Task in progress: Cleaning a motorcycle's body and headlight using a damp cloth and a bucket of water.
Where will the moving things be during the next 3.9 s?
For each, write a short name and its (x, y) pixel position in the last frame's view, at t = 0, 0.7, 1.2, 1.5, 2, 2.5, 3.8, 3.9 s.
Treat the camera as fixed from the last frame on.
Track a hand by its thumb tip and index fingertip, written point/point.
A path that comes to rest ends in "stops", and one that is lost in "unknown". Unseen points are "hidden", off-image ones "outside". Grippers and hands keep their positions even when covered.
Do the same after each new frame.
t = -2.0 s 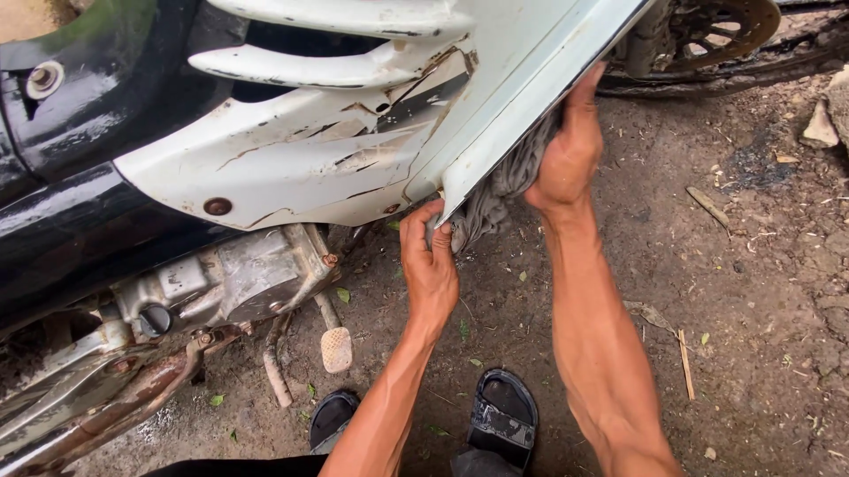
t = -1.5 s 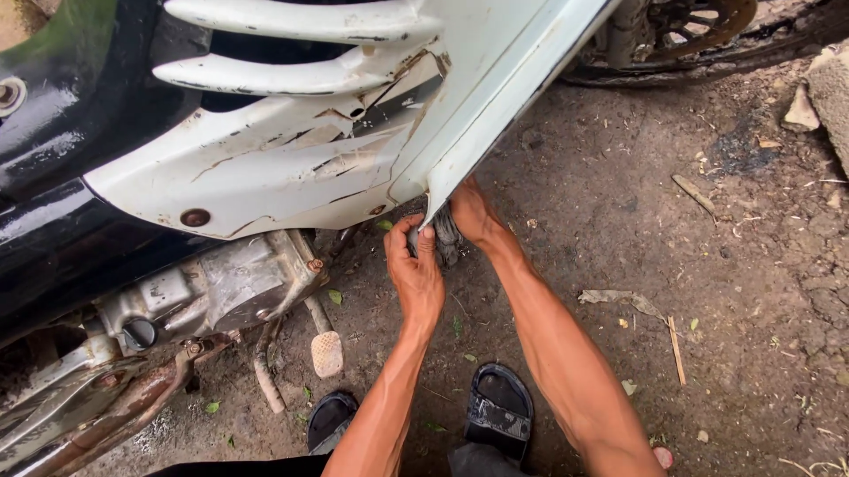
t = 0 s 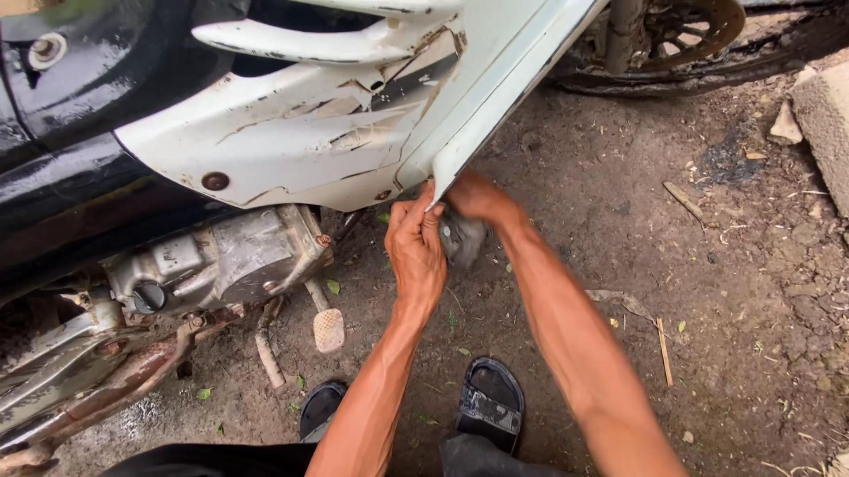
grey cleaning cloth: (462, 236) (462, 203) (462, 237) (466, 191) (476, 242) (479, 254) hidden hidden
left hand: (434, 207)/(430, 183) (438, 207)/(430, 183) (408, 230)/(382, 215) (420, 205)/(380, 178) (450, 253)/(421, 232) (441, 307)/(406, 216) (215, 199)/(152, 164) (197, 194)/(135, 162)
right hand: (437, 182)/(436, 189) (456, 152)/(453, 141) (494, 201)/(485, 212) (505, 163)/(522, 135) (519, 229)/(515, 222) (498, 261)/(559, 206) unknown

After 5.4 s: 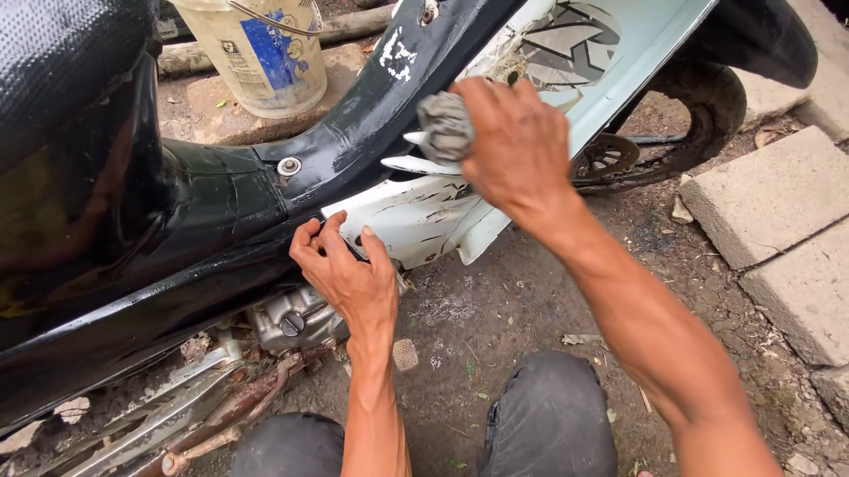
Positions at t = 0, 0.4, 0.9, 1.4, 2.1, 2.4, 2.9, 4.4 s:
grey cleaning cloth: (448, 126) (377, 170) (393, 141) (391, 148) (263, 236) (376, 224) (391, 238) (165, 306)
left hand: (366, 233)/(337, 215) (354, 234)/(327, 216) (366, 234)/(337, 216) (365, 235)/(336, 217) (289, 276)/(261, 269) (279, 275)/(259, 269) (274, 277)/(254, 272) (120, 436)/(101, 412)
right hand: (463, 142)/(465, 102) (372, 158)/(371, 150) (414, 150)/(404, 118) (416, 147)/(407, 123) (289, 238)/(266, 205) (366, 228)/(362, 218) (383, 272)/(367, 264) (160, 339)/(122, 328)

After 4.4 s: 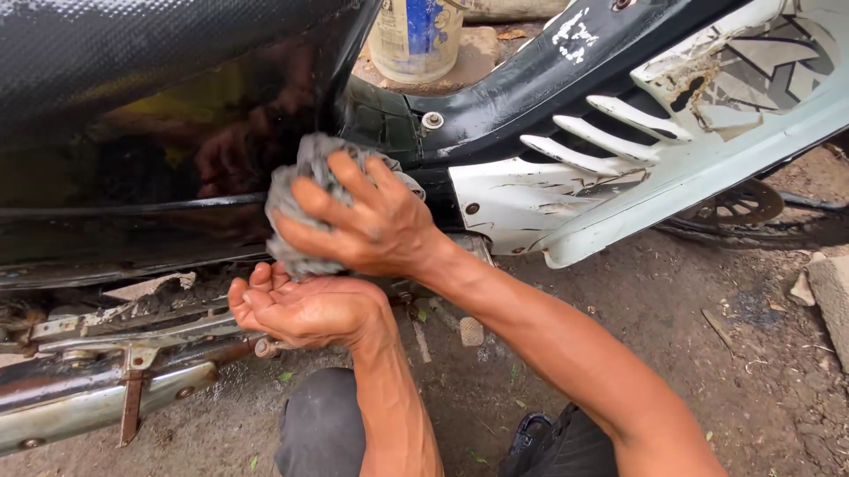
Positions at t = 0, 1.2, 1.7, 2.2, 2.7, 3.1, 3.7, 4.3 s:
grey cleaning cloth: (322, 201) outside (646, 236) (662, 248) (774, 233) outside hidden hidden
left hand: (252, 300)/(240, 276) (620, 243)/(632, 210) (600, 253)/(645, 214) (641, 251)/(636, 220) (675, 248)/(652, 186) (682, 205)/(640, 106) outside unknown
right hand: (308, 229)/(289, 208) outside (650, 231)/(657, 206) (662, 248)/(671, 220) (818, 229)/(800, 203) outside unknown

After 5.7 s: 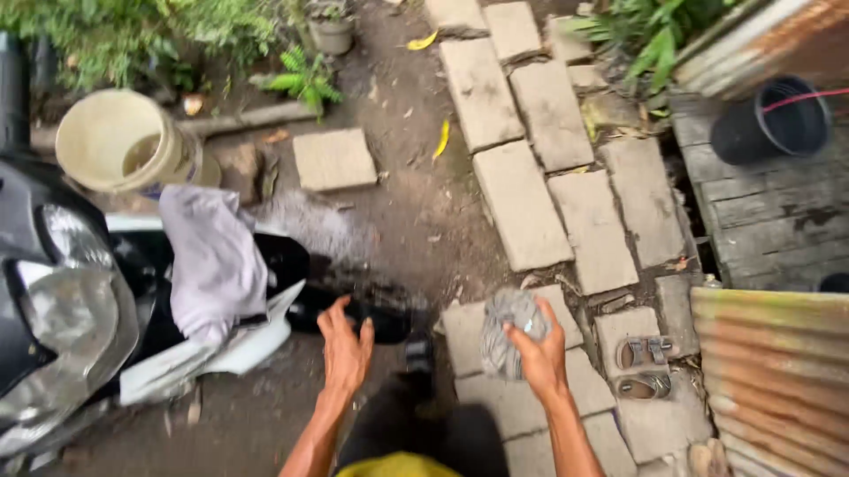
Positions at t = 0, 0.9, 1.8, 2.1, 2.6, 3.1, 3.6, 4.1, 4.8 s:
grey cleaning cloth: (511, 331) (449, 24) outside outside (52, 84) (93, 123) (168, 146) (123, 127) (88, 113)
left hand: (367, 313)/(345, 287) (380, 102)/(343, 106) (175, 44)/(147, 68) (87, 11)/(63, 38) (64, 69)/(58, 99) (97, 98)/(89, 119) (171, 150)/(163, 159) (143, 124)/(136, 145) (100, 105)/(100, 118)
right hand: (508, 318)/(515, 291) (453, 16)/(432, 2) outside outside (70, 65)/(44, 58) (103, 104)/(99, 111) (168, 140)/(164, 148) (107, 116)/(106, 126) (84, 96)/(66, 111)

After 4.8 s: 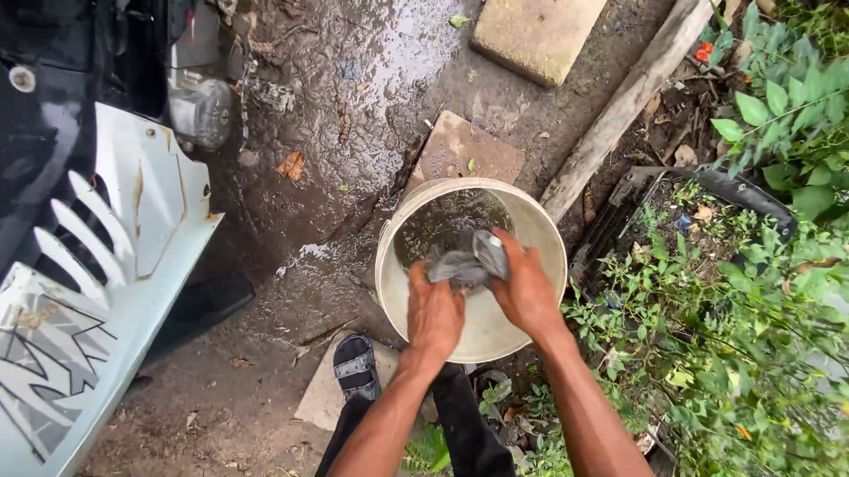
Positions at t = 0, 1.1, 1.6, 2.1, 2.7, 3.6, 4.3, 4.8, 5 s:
grey cleaning cloth: (471, 261) (505, 368) outside hidden hidden hidden hidden hidden hidden
left hand: (462, 293)/(452, 269) (485, 372)/(465, 292) outside unknown
right hand: (495, 282)/(498, 232) (540, 455)/(522, 353) outside unknown

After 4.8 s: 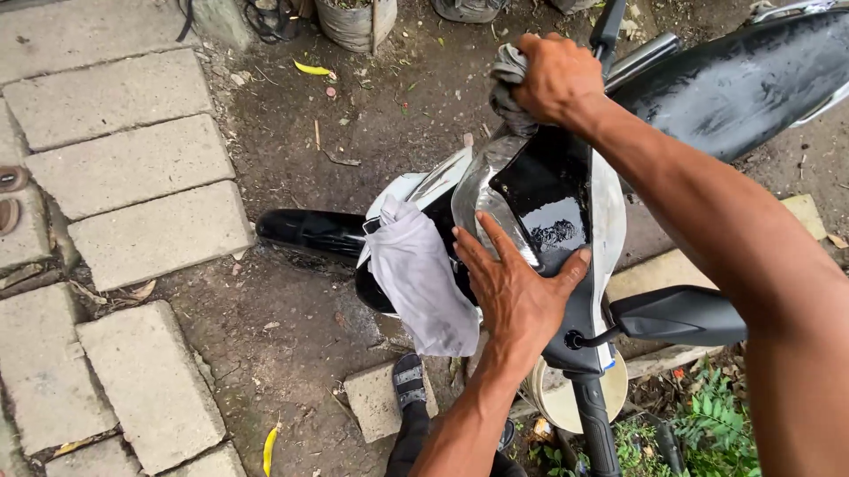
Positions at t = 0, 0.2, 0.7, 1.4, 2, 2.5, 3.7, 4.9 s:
grey cleaning cloth: (512, 86) (534, 82) (546, 201) (594, 83) (631, 208) (628, 134) (649, 237) (575, 318)
left hand: (586, 257)/(472, 216) (586, 257)/(484, 207) (574, 264)/(494, 200) (579, 243)/(509, 180) (551, 230)/(513, 183) (598, 247)/(585, 187) (597, 247)/(585, 183) (593, 236)/(584, 177)
right hand: (511, 95)/(515, 59) (544, 102)/(543, 56) (555, 251)/(552, 178) (618, 92)/(627, 67) (641, 245)/(645, 214) (609, 141)/(628, 112) (627, 248)/(638, 229) (561, 340)/(561, 335)

